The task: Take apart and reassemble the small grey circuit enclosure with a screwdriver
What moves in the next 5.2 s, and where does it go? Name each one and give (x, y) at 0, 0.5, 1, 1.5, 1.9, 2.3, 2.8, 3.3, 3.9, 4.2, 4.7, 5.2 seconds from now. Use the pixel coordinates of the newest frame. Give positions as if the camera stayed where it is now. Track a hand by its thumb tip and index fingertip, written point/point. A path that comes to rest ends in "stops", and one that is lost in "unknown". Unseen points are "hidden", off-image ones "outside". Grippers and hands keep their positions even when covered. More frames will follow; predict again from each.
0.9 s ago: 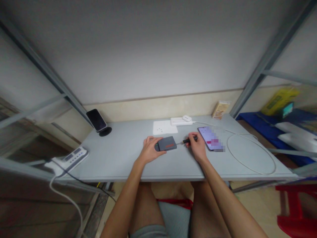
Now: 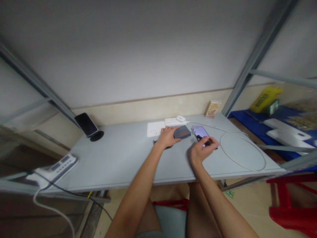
black and yellow screwdriver: (201, 139) (194, 138) (181, 141) (179, 140) (168, 127) (165, 125) (170, 124) stops
grey enclosure base plate: (157, 143) (164, 145) (160, 147) (160, 147) (161, 148) (165, 146) stops
left hand: (180, 140)/(179, 128) (167, 140)/(165, 131) (157, 151)/(157, 140) (157, 151)/(157, 141) (166, 152)/(164, 138) (170, 149)/(170, 137) stops
right hand: (207, 137)/(208, 137) (201, 134)/(201, 136) (185, 136)/(186, 137) (183, 135)/(183, 135) (164, 126)/(164, 122) (166, 119)/(164, 120) (173, 116)/(172, 119) (171, 114)/(172, 117) (171, 116)/(173, 118) (172, 115)/(172, 119) stops

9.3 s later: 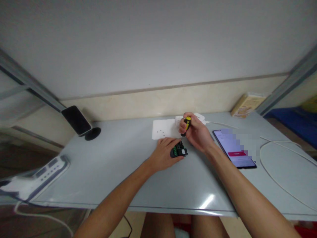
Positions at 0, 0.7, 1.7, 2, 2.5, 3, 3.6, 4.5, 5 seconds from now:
black and yellow screwdriver: (186, 127) (190, 125) (189, 126) (192, 125) (200, 122) (184, 127) (179, 130) (178, 132) (166, 128)
left hand: (183, 157)/(181, 141) (182, 156)/(182, 141) (180, 152)/(180, 145) (176, 147)/(177, 147) (174, 131)/(173, 132) (165, 131)/(167, 135) (167, 139)/(163, 146) stops
right hand: (190, 114)/(185, 117) (193, 112)/(188, 114) (192, 112)/(188, 116) (196, 110)/(193, 114) (212, 108)/(210, 112) (193, 114)/(191, 117) (185, 120)/(185, 121) (185, 118)/(184, 122) (167, 120)/(163, 122)

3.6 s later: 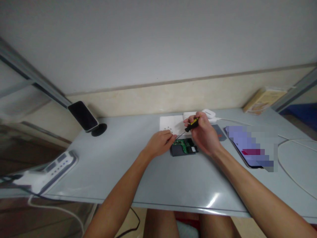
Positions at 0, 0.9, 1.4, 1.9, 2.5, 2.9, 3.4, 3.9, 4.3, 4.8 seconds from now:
black and yellow screwdriver: (191, 126) (190, 128) (178, 124) (182, 125) stops
right hand: (198, 115)/(197, 117) (200, 114)/(197, 118) (180, 115)/(174, 117) (187, 115)/(180, 115) (191, 113)/(188, 118) (190, 113)/(189, 116) (187, 116)/(186, 115) (189, 114)/(184, 112) (188, 116)/(184, 110) (189, 116)/(184, 114)

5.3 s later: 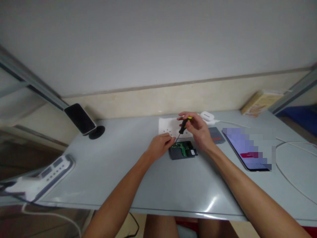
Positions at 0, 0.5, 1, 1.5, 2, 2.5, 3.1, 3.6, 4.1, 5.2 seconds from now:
black and yellow screwdriver: (183, 127) (185, 129) (180, 132) (180, 130) (183, 129) (184, 127) (185, 126) (185, 126) (186, 126) (191, 123)
left hand: (176, 138)/(171, 147) (175, 138)/(171, 146) (175, 138)/(171, 146) (175, 138)/(171, 146) (175, 139)/(171, 146) (175, 138)/(171, 146) (174, 137)/(170, 145) (171, 135)/(173, 140) (171, 136)/(173, 141) (174, 140)/(176, 141)
right hand: (186, 121)/(184, 119) (185, 121)/(185, 122) (181, 127)/(177, 126) (184, 125)/(176, 123) (183, 125)/(182, 123) (180, 127)/(179, 120) (181, 126)/(182, 119) (181, 125)/(182, 120) (180, 126)/(182, 120) (188, 119)/(193, 113)

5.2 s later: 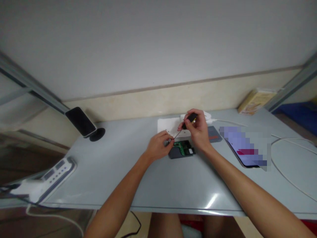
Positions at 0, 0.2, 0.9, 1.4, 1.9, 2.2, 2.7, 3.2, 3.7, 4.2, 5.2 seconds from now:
black and yellow screwdriver: (187, 122) (197, 118) (204, 117) (206, 135) (208, 155) (202, 166) (203, 157) (202, 162) (204, 162) (203, 171) (204, 176)
grey enclosure cover with red lettering: (214, 134) (214, 134) (214, 134) (214, 134) (214, 134) (214, 134) (213, 145) (207, 150) (204, 148) (206, 146) (206, 146)
grey enclosure base plate: (178, 152) (178, 152) (178, 152) (174, 152) (173, 147) (171, 146) (171, 146) (171, 148) (171, 148) (171, 148) (168, 147)
green circuit board: (185, 148) (185, 148) (185, 148) (181, 147) (192, 154) (188, 165) (188, 164) (188, 164) (188, 164) (185, 164) (186, 166)
left hand: (173, 140)/(174, 141) (171, 138)/(172, 139) (183, 129)/(182, 130) (177, 159)/(176, 141) (170, 156)/(168, 137) (165, 154)/(163, 137) (163, 153)/(163, 139) (169, 166)/(174, 159) (162, 162)/(169, 152) (158, 158)/(162, 146) (158, 152)/(157, 144)
right hand: (185, 119)/(190, 113) (194, 113)/(200, 109) (202, 112)/(209, 112) (187, 158)/(186, 149) (202, 163)/(197, 156) (197, 172)/(189, 162) (202, 158)/(196, 145) (202, 163)/(192, 150) (203, 163)/(193, 152) (199, 170)/(190, 164) (192, 177)/(190, 167)

